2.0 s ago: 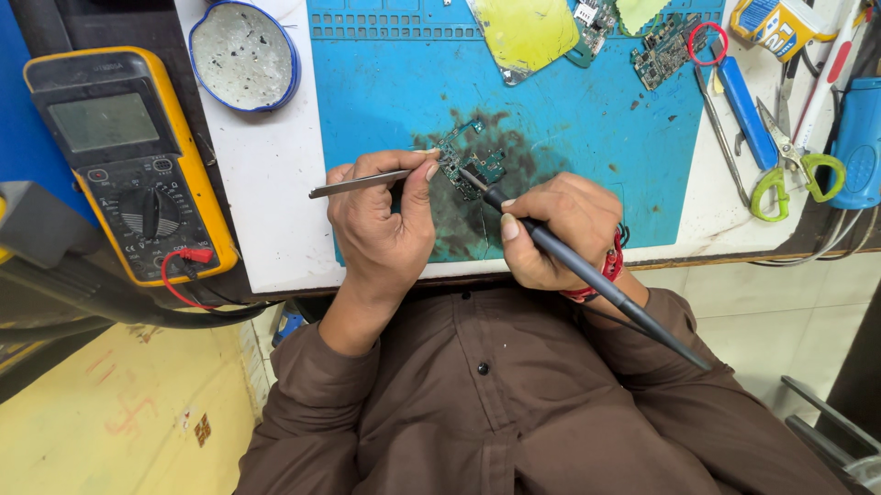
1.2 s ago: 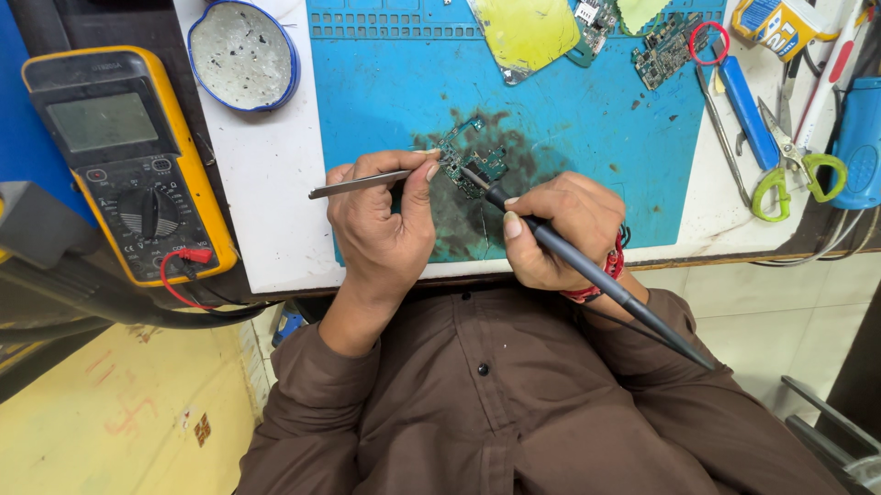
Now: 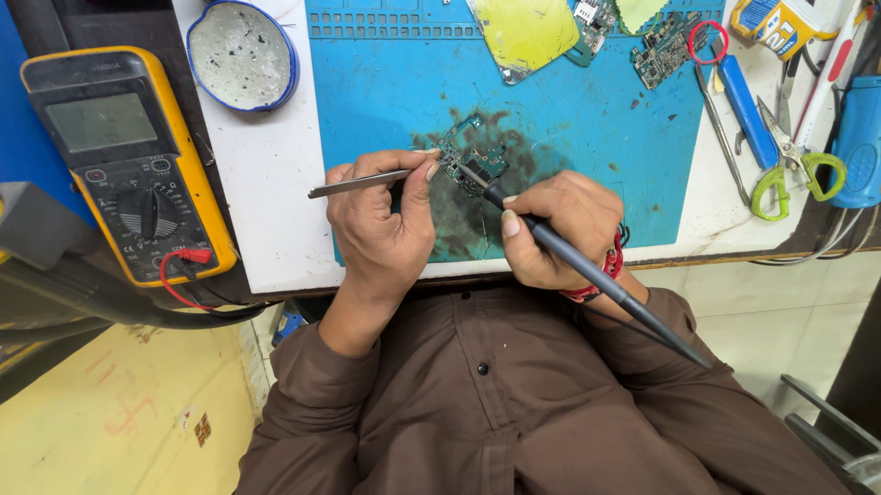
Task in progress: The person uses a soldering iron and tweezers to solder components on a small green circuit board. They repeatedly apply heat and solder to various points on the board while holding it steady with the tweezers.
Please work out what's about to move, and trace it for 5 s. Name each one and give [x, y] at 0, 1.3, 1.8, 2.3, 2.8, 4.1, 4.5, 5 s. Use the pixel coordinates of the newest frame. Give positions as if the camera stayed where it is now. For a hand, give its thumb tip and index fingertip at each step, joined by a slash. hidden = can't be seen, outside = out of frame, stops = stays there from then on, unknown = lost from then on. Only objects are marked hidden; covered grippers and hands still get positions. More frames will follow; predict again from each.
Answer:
grey soldering iron: [566, 252] [583, 251] [577, 251] [568, 243] [509, 201] [576, 255] stops
metal tweezers: [372, 180] [387, 184] [389, 184] [389, 186] [378, 195] [385, 192] stops
small green circuit board: [469, 159] [469, 161] [468, 161] [468, 165] [457, 180] stops
left hand: [431, 162]/[431, 160] [446, 172]/[438, 171] [447, 170]/[440, 171] [446, 173]/[438, 172] stops
right hand: [511, 207]/[519, 202] [531, 211]/[537, 212] [523, 209]/[534, 212] [529, 198]/[526, 174] [490, 189]/[488, 148] [515, 218]/[518, 213] stops

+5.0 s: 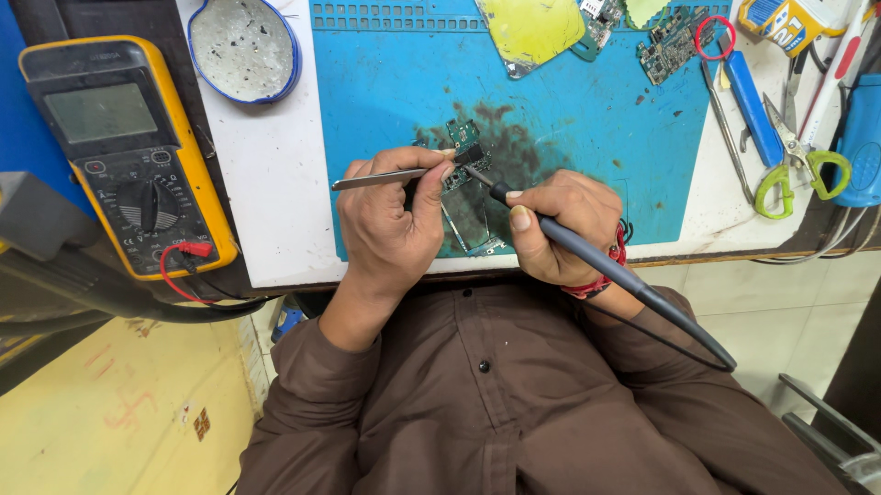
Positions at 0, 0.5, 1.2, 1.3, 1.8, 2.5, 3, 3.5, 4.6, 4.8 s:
right hand: [514, 203]/[521, 199] [514, 202]/[520, 198] [531, 203]/[536, 203] stops

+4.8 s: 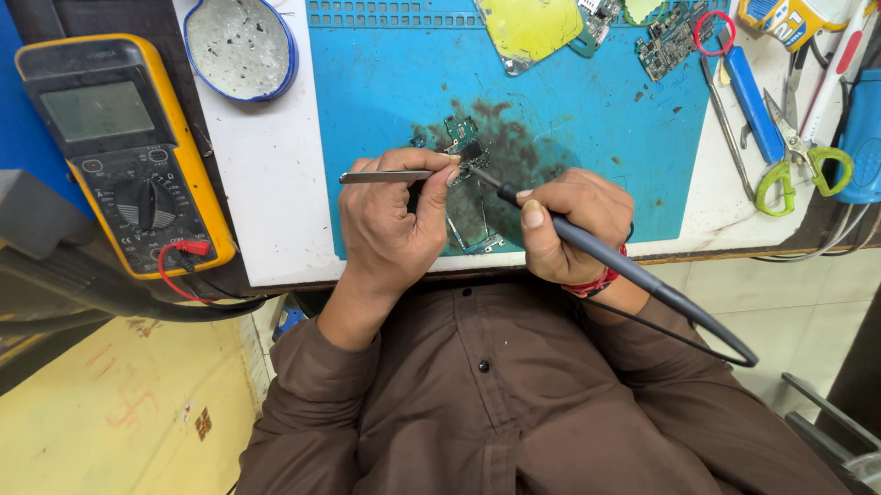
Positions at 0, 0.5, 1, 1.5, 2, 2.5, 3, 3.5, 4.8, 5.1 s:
grey soldering iron: [588, 242] [505, 170] [487, 174] [580, 214] [583, 223] stops
metal tweezers: [396, 176] [347, 178] [328, 176] [379, 187] [385, 178] [394, 179] stops
small green circuit board: [464, 159] [454, 160] [438, 150] [458, 152] stops
left hand: [451, 165]/[446, 163] [404, 155]/[389, 143] [393, 155]/[376, 146] [436, 162]/[420, 163] [446, 154]/[433, 152] [452, 156]/[441, 154] stops
right hand: [528, 198]/[537, 198] [441, 191]/[490, 108] [456, 184]/[454, 124] [532, 172]/[541, 171] [531, 181]/[543, 185] stops

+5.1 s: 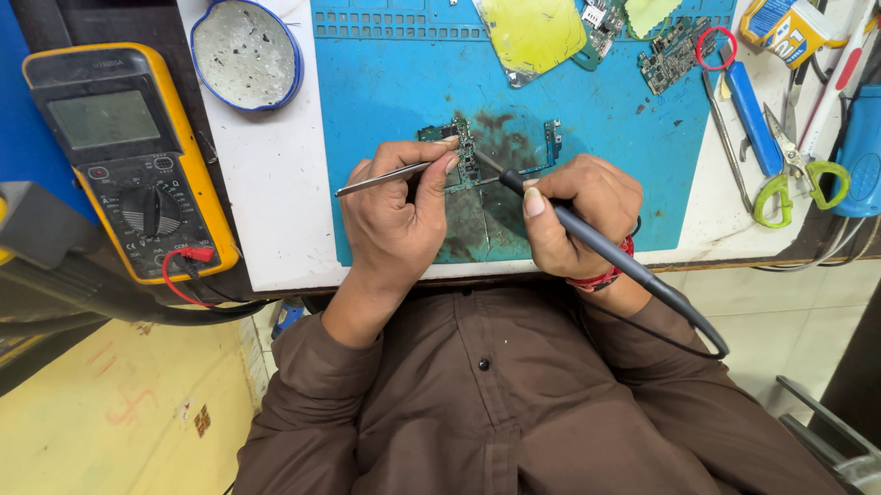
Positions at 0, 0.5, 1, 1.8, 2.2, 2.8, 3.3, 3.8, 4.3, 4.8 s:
grey soldering iron: [581, 228] [581, 226] [574, 223] [568, 192] [503, 193] [585, 208] stops
metal tweezers: [395, 175] [394, 173] [394, 173] [371, 175] [346, 253] [381, 174] [396, 173] stops
small green circuit board: [465, 157] [465, 156] [464, 155] [461, 148] [443, 142] [458, 135] stops
left hand: [453, 153]/[443, 151] [452, 153]/[441, 151] [450, 152]/[443, 149] [432, 155]/[418, 143] [394, 216]/[374, 202] [441, 150]/[436, 140] [451, 153]/[443, 145] stops
right hand: [529, 186]/[543, 193] [533, 182]/[545, 187] [527, 182]/[542, 186] [532, 149]/[540, 123] [474, 175]/[477, 138] [535, 170]/[549, 158] [525, 179]/[541, 175] stops

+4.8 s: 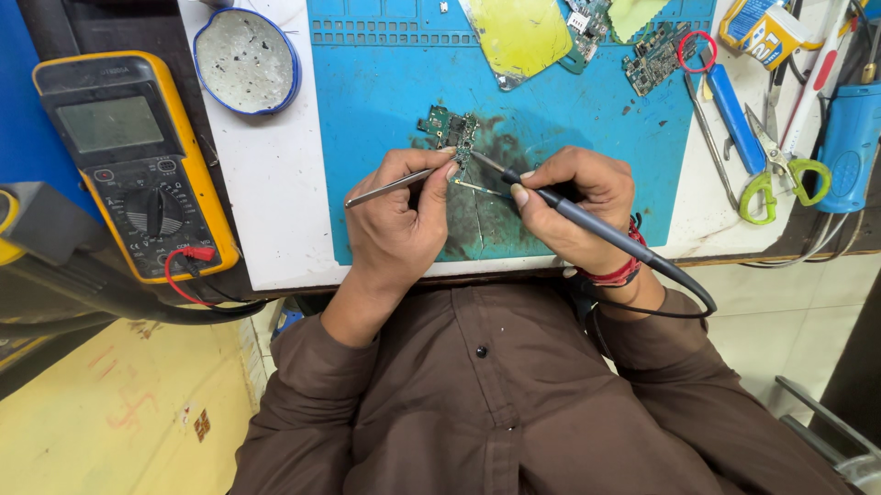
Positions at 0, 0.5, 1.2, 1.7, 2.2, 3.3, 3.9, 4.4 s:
grey soldering iron: [575, 213] [575, 208] [584, 199] [579, 200] [580, 200] [602, 195] [570, 212] [563, 215]
right hand: [521, 189]/[533, 183] [523, 180]/[536, 173] [528, 167]/[531, 160] [521, 170]/[527, 163] [524, 168]/[530, 159] [528, 159]/[548, 144] [503, 165]/[524, 164] [503, 171]/[520, 166]

